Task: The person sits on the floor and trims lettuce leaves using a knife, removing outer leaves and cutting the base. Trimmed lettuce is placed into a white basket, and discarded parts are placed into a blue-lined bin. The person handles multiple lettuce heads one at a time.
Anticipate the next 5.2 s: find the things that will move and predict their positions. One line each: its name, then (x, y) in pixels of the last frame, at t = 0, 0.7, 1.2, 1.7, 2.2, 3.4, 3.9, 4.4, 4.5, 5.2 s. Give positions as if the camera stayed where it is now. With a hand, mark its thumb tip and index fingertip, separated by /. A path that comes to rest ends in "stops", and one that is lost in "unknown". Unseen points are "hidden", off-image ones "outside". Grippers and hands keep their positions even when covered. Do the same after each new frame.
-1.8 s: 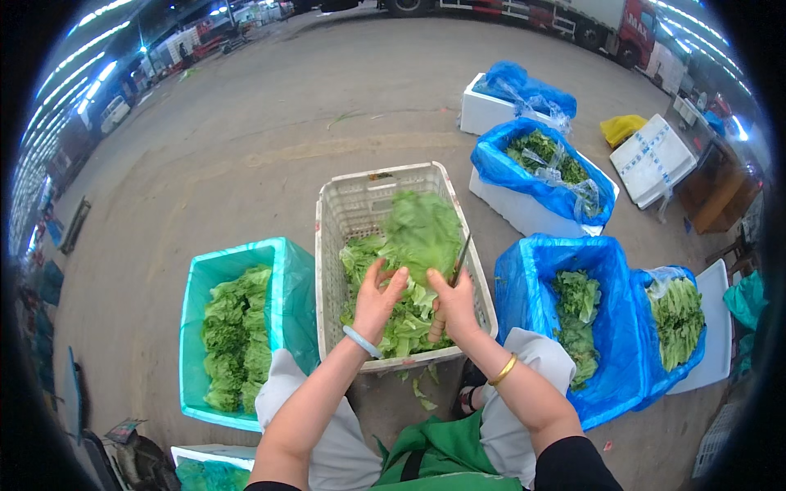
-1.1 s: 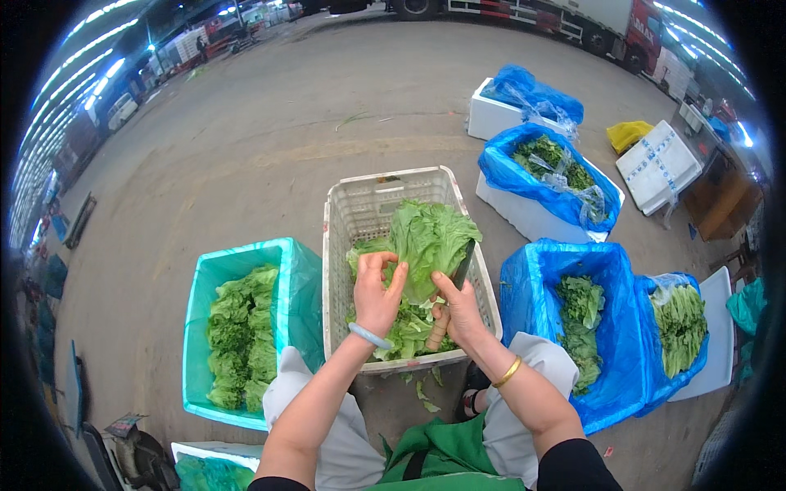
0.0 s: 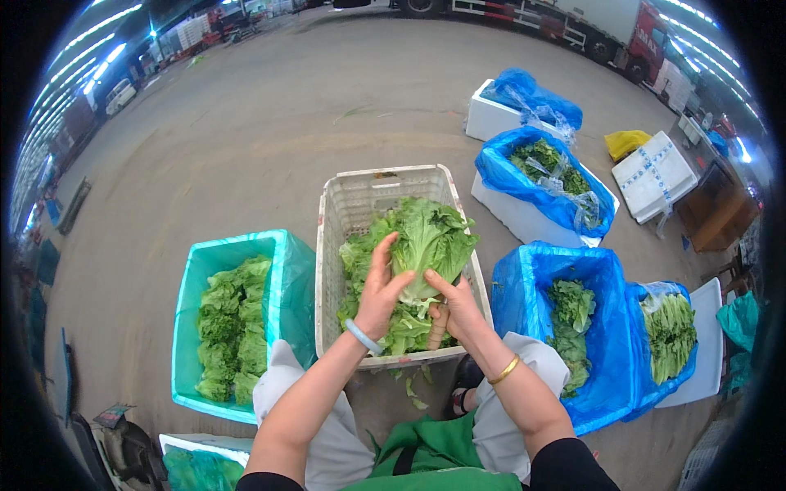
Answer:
knife with wooden handle: (441, 317) (435, 318) (446, 307) (442, 309) (445, 319) (446, 310) (438, 305) (419, 286) (418, 285) hidden
green lettuce head: (430, 248) (423, 252) (441, 243) (439, 246) (450, 246) (458, 251) (408, 262) (402, 281) (401, 282) (385, 288)
left hand: (413, 274)/(397, 235) (400, 273)/(392, 271) (379, 271)/(373, 268) (399, 271)/(405, 268) (413, 276)/(409, 266) (386, 271)/(387, 266) (412, 277)/(403, 264) (403, 313)/(386, 276) (400, 314)/(384, 279) (370, 310)/(375, 285)
right hand: (429, 273)/(429, 267) (448, 264)/(433, 271) (471, 256)/(444, 260) (467, 260)/(440, 265) (472, 261)/(445, 261) (469, 260)/(448, 262) (431, 276)/(422, 280) (423, 293)/(444, 248) (420, 295)/(427, 260) (435, 272)/(433, 246)

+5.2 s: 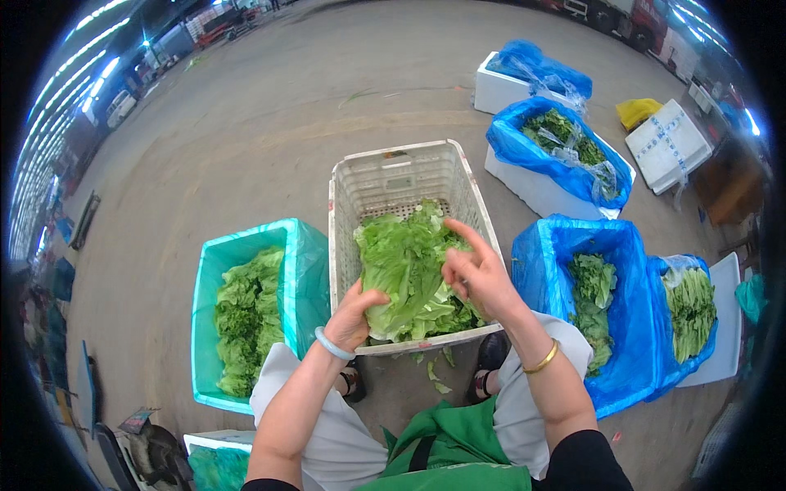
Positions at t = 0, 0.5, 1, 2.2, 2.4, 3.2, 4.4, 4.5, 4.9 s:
knife with wooden handle: hidden hidden hidden hidden hidden hidden hidden (458, 258) (644, 342)
green lettuce head: (399, 273) (407, 276) (409, 266) (407, 259) (339, 211) (248, 370) (251, 377) (248, 370) hidden
left hand: (384, 297)/(388, 271) (377, 305)/(397, 276) (391, 306)/(373, 251) (388, 294)/(366, 249) (355, 238)/(339, 219) (264, 379)/(256, 390) (263, 381)/(251, 372) (253, 352)/(243, 335) (387, 284)/(394, 256)
right hand: (449, 253)/(447, 226) (453, 278)/(444, 235) (460, 252)/(467, 231) (455, 265)/(464, 253) (464, 252)/(461, 260) (445, 274)/(448, 281) (433, 291)/(439, 301) (455, 271)/(449, 280) (643, 325)/(640, 321)

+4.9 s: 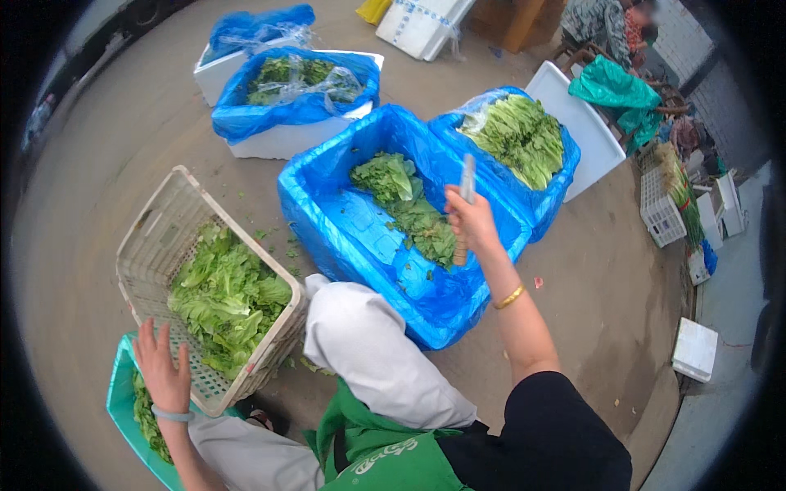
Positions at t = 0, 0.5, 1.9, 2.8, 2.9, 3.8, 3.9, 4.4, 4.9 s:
knife with wooden handle: (465, 206) (439, 277) (447, 247) (454, 264) (455, 263) (435, 250) (460, 256) (219, 213) (177, 306)
green lettuce head: (434, 236) (434, 238) (425, 276) (420, 278) (419, 278) (416, 271) (417, 252) (202, 251) (167, 323)
left hand: (177, 350)/(161, 326) (219, 350)/(210, 324) (224, 372)/(214, 347) (231, 376)/(223, 351) (232, 377)/(224, 352) (233, 378)/(224, 351) (233, 377)/(223, 349) (174, 318)/(159, 299) (191, 335)/(148, 291)
right hand: (448, 193)/(445, 190) (442, 251)/(444, 258) (434, 238)/(431, 236) (437, 254)/(445, 262) (434, 254)/(443, 261) (418, 259)/(432, 254) (428, 233)/(438, 235) (215, 241)/(212, 200) (188, 335)/(160, 303)

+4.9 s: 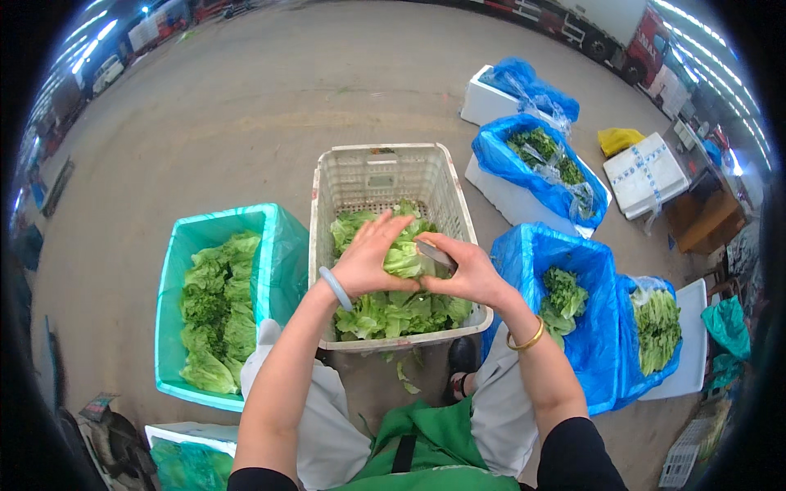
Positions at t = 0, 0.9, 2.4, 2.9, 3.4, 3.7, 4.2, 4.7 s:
knife with wooden handle: (438, 257) (410, 277) (444, 272) (452, 274) (432, 279) (457, 261) (434, 274) (426, 271)
green lettuce head: (405, 255) (385, 291) (428, 214) (429, 215) (397, 230) (361, 217) (379, 215) (383, 217)
left hand: (412, 282)/(411, 218) (393, 302)/(376, 273) (405, 254)/(400, 255) (411, 249)/(390, 237) (361, 226)/(399, 229) (336, 222)/(374, 216) (355, 222)/(385, 214) (366, 229)/(389, 230)
right hand: (426, 283)/(420, 238) (429, 284)/(426, 260) (447, 235)/(435, 238) (430, 244)/(436, 228) (414, 263)/(410, 253) (452, 234)/(449, 234) (411, 255)/(410, 258) (408, 262)/(412, 248)

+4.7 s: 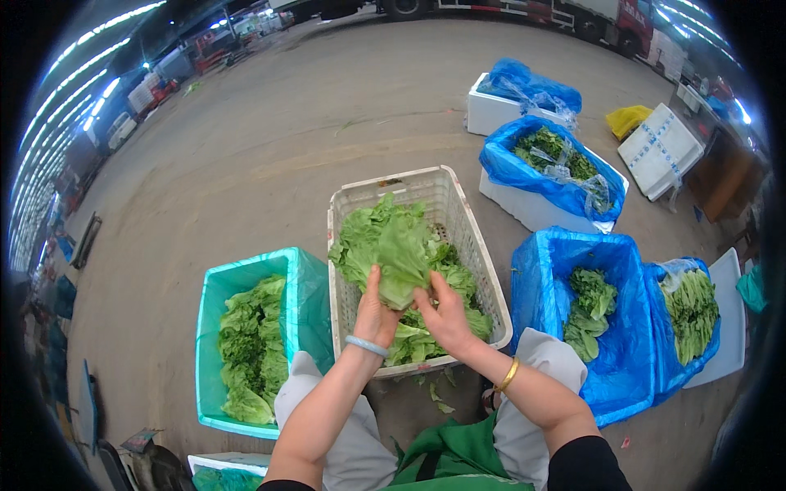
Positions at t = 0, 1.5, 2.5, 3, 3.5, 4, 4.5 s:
knife with wooden handle: (434, 298) (468, 287) (424, 278) (432, 271) (441, 264) (449, 258) (474, 261)
green lettuce head: (387, 252) (381, 261) (400, 275) (401, 276) (414, 279) (407, 285) (393, 270)
left hand: (371, 266)/(397, 262) (355, 280)/(374, 271) (407, 312)/(378, 283) (401, 305)/(383, 286) (415, 316)/(390, 285) (404, 326)/(387, 290) (376, 311)/(374, 277)
right hand: (415, 292)/(419, 277) (448, 266)/(441, 225) (432, 288)/(439, 239) (459, 251)/(466, 237) (452, 245)/(458, 241) (423, 277)/(426, 265) (449, 244)/(450, 247)

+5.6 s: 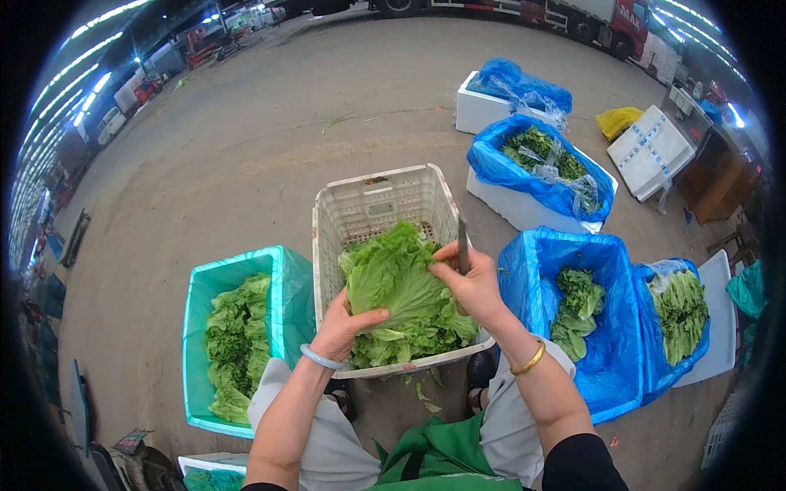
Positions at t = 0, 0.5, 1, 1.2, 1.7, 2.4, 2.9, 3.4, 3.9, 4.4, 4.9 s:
knife with wooden handle: (463, 255) (467, 258) (451, 268) (459, 266) (466, 264) (461, 290) (448, 305) (439, 277) (445, 300) (439, 307) (603, 291)
green lettuce head: (392, 277) (394, 279) (391, 280) (395, 282) (392, 287) (387, 270) (385, 250) (249, 285) (242, 377) (243, 381) (244, 384)
left hand: (389, 314)/(379, 282) (384, 320)/(369, 279) (391, 319)/(374, 283) (391, 323)/(374, 283) (363, 318)/(386, 292) (380, 302)/(359, 266) (384, 266)/(390, 258) (242, 298)/(243, 276) (245, 387)/(254, 393) (267, 379)/(248, 368) (252, 381)/(234, 367)
right hand: (433, 264)/(438, 261) (437, 255)/(433, 233) (421, 274)/(421, 259) (432, 259)/(440, 250) (434, 270)/(432, 255) (442, 288)/(456, 278) (428, 258)/(427, 262) (430, 243)/(416, 247) (422, 264)/(420, 270) (416, 272)/(415, 277) (611, 256)/(587, 249)

